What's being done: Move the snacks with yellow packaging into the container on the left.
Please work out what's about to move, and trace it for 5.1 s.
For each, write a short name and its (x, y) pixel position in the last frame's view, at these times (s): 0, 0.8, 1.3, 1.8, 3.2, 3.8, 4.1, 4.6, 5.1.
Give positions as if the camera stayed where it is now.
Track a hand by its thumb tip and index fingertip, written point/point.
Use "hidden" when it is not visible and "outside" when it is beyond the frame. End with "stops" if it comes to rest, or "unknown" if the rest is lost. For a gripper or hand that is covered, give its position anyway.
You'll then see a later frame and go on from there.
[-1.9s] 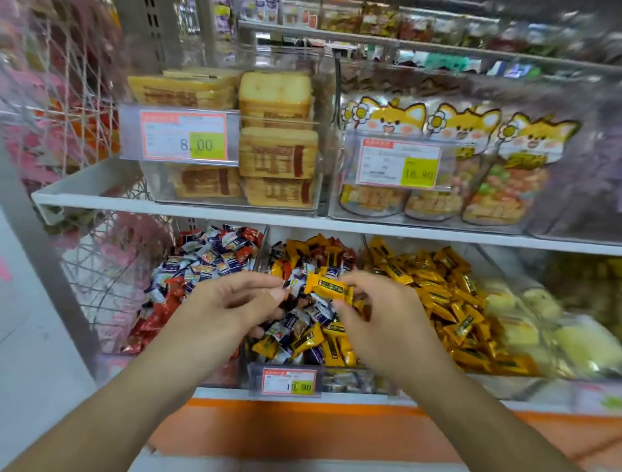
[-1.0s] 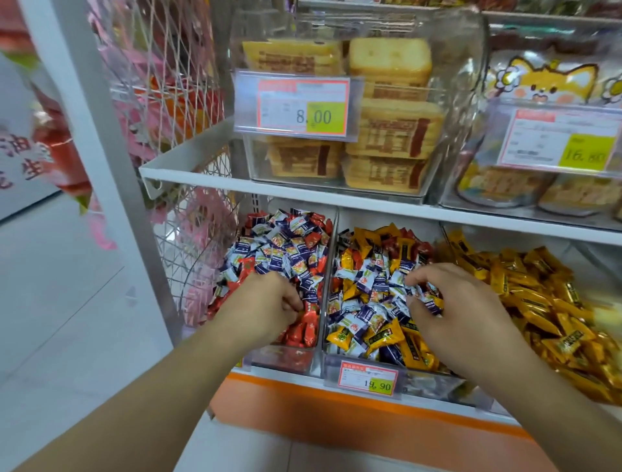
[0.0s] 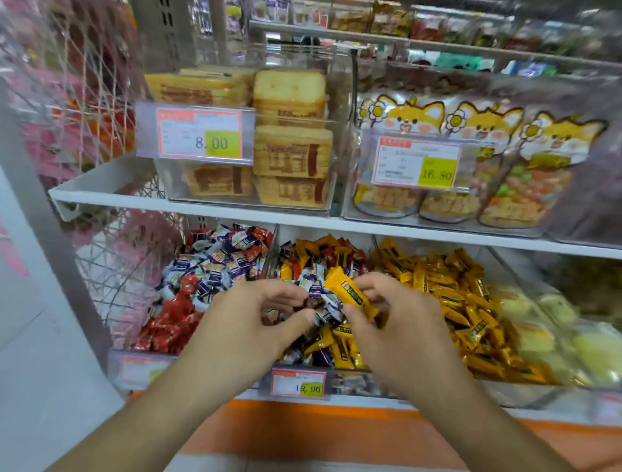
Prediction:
left hand: (310, 310)/(311, 301) (219, 338)/(233, 325) (203, 340)/(214, 341) (221, 339)/(229, 336) (288, 306)/(295, 298) (193, 300)/(181, 239) (170, 341)/(142, 247) (159, 351)/(136, 254) (160, 350)/(136, 253)
right hand: (344, 303)/(343, 298) (276, 322)/(255, 287) (273, 320)/(254, 295) (288, 323)/(272, 302) (301, 314)/(296, 316) (368, 294)/(371, 276) (278, 310)/(264, 290) (167, 329)/(157, 314) (178, 298)/(157, 294)

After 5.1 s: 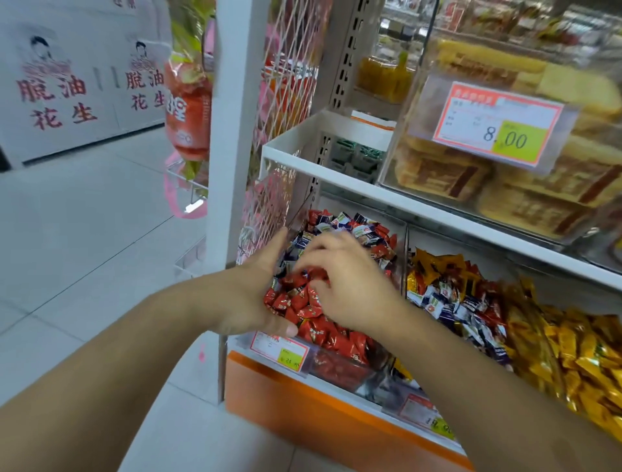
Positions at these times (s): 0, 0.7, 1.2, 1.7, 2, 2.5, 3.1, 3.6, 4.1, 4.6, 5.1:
yellow wrapped candy: hidden (307, 321) (352, 303) outside outside hidden hidden hidden hidden hidden hidden
handful of yellow wrapped candies: hidden hidden hidden (463, 267) (463, 267) (432, 259) (475, 262) outside hidden hidden hidden
yellow wrapped candy: hidden hidden hidden hidden hidden hidden hidden (437, 269) (437, 269) (485, 278) outside
left hand: (297, 332)/(285, 224) (296, 332)/(285, 225) (310, 333)/(306, 225) (430, 357)/(431, 284) (447, 359)/(414, 262) (443, 361)/(409, 264) (440, 356)/(407, 265) (456, 381)/(414, 269) (451, 380)/(410, 270) (453, 379)/(410, 270) (463, 382)/(415, 270)
right hand: (312, 282)/(294, 271) (308, 325)/(295, 309) (362, 314)/(369, 304) outside (590, 352)/(598, 326) (422, 259)/(431, 246) (460, 269)/(467, 252) outside (462, 270)/(448, 245) (498, 281)/(491, 265) (612, 356)/(621, 324)

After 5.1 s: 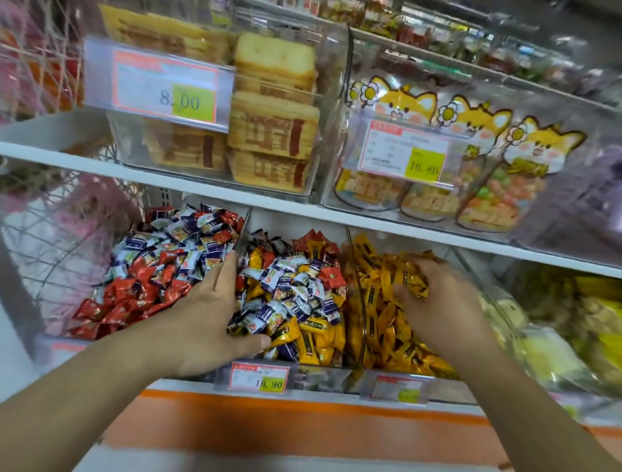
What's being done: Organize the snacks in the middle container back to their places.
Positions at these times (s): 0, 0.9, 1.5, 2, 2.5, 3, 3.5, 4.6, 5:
yellow wrapped candy: (316, 250) (348, 252) hidden hidden hidden hidden hidden hidden hidden
yellow wrapped candy: (256, 259) (256, 259) (256, 259) (260, 261) (273, 260) (289, 259) (410, 301) hidden hidden
yellow wrapped candy: (284, 333) (284, 333) (284, 333) (284, 333) (284, 333) (284, 333) (284, 333) (312, 337) (310, 338)
left hand: (274, 338)/(232, 246) (271, 339)/(230, 247) (271, 342)/(231, 247) (269, 341)/(230, 247) (271, 345)/(231, 248) (270, 343)/(230, 246) (293, 320)/(311, 277) (313, 350)/(331, 316) (321, 357)/(335, 328)
right hand: (395, 281)/(403, 255) (367, 240)/(367, 238) (289, 257)/(281, 240) (265, 247)/(263, 250) (252, 266)/(253, 257) (285, 250)/(296, 248) (407, 307)/(403, 291) (433, 308)/(440, 273) (423, 313)/(427, 280)

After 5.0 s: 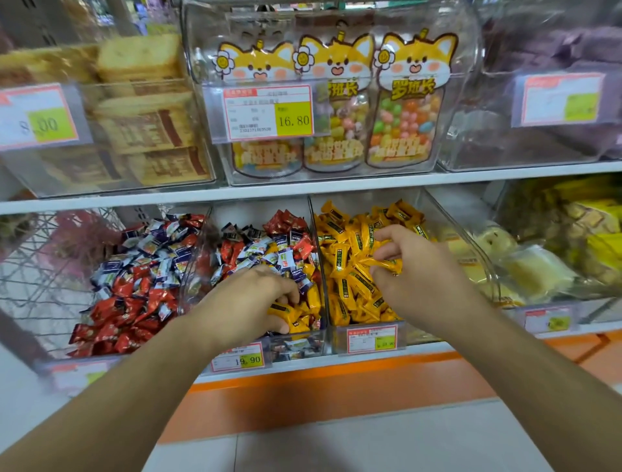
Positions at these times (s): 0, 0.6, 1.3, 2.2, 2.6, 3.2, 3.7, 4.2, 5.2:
yellow wrapped candy: (282, 312) (274, 285) (310, 261) (355, 264) hidden hidden hidden hidden hidden
yellow wrapped candy: hidden hidden hidden hidden hidden hidden (291, 284) (326, 252) hidden
left hand: (292, 327)/(302, 298) (289, 299)/(287, 273) (318, 279)/(321, 238) (299, 294)/(303, 275) (274, 276)/(272, 266) (313, 300)/(315, 275) (297, 287)/(297, 273) (311, 252)/(310, 246) (302, 243)/(304, 242)
right hand: (375, 262)/(376, 229) (355, 270)/(349, 243) (320, 266)/(321, 251) (342, 271)/(335, 243) (350, 263)/(344, 238) (347, 266)/(342, 246) (340, 270)/(332, 249) (326, 263)/(326, 244) (308, 262)/(310, 251)

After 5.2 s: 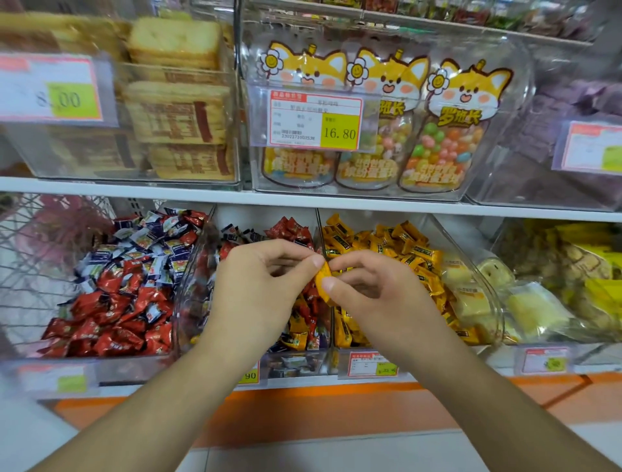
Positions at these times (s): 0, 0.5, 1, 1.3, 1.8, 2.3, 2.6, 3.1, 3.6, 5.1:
yellow wrapped candy: (324, 281) (404, 271) hidden hidden hidden hidden hidden hidden hidden hidden
yellow wrapped candy: hidden hidden hidden (302, 307) (309, 276) (412, 264) hidden hidden hidden hidden
yellow wrapped candy: hidden hidden hidden (295, 339) (295, 339) (300, 342) (300, 310) (359, 258) (388, 275) hidden
left hand: (320, 259)/(322, 258) (304, 338)/(312, 317) (309, 335)/(308, 330) (299, 300)/(302, 305) (298, 257)/(299, 259) (307, 333)/(317, 325) (299, 291)/(302, 298) (310, 264)/(315, 260) (296, 297)/(297, 282) (201, 289)/(197, 238)
right hand: (324, 279)/(326, 268) (386, 269)/(385, 256) (375, 277)/(370, 267) (370, 278)/(366, 268) (321, 292)/(328, 253) (394, 269)/(399, 244) (380, 272)/(379, 255) (356, 269)/(362, 245) (373, 272)/(375, 250) (228, 304)/(217, 280)

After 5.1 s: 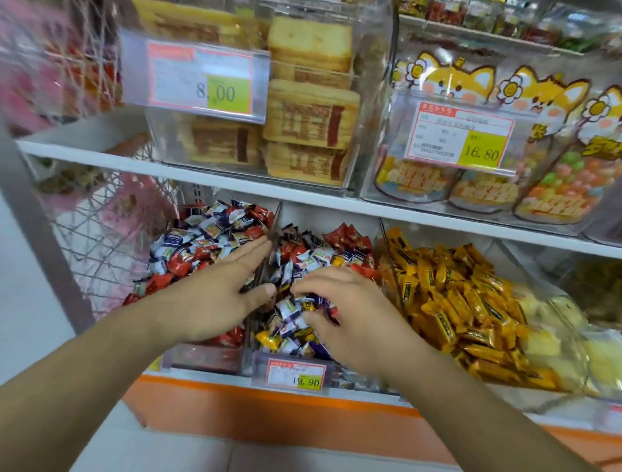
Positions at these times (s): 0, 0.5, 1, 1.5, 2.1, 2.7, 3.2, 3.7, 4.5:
yellow wrapped candy: (269, 341) (269, 341) (272, 339) (286, 302) (272, 276) (340, 270) (512, 281) hidden hidden
yellow wrapped candy: hidden hidden hidden hidden (302, 330) (320, 313) (475, 295) hidden hidden
left hand: (274, 287)/(270, 235) (268, 281)/(270, 238) (269, 279)/(271, 238) (272, 276)/(273, 237) (270, 262)/(272, 260) (332, 278)/(336, 272) (338, 279)/(343, 273) (337, 294)/(345, 259) (292, 292)/(302, 257)
right hand: (302, 307)/(291, 281) (314, 304)/(309, 291) (282, 338)/(267, 325) (295, 302)/(294, 302) (302, 334)/(293, 320) (339, 293)/(342, 294) (493, 279)/(488, 267) (401, 287)/(390, 269) (341, 301)/(345, 293)

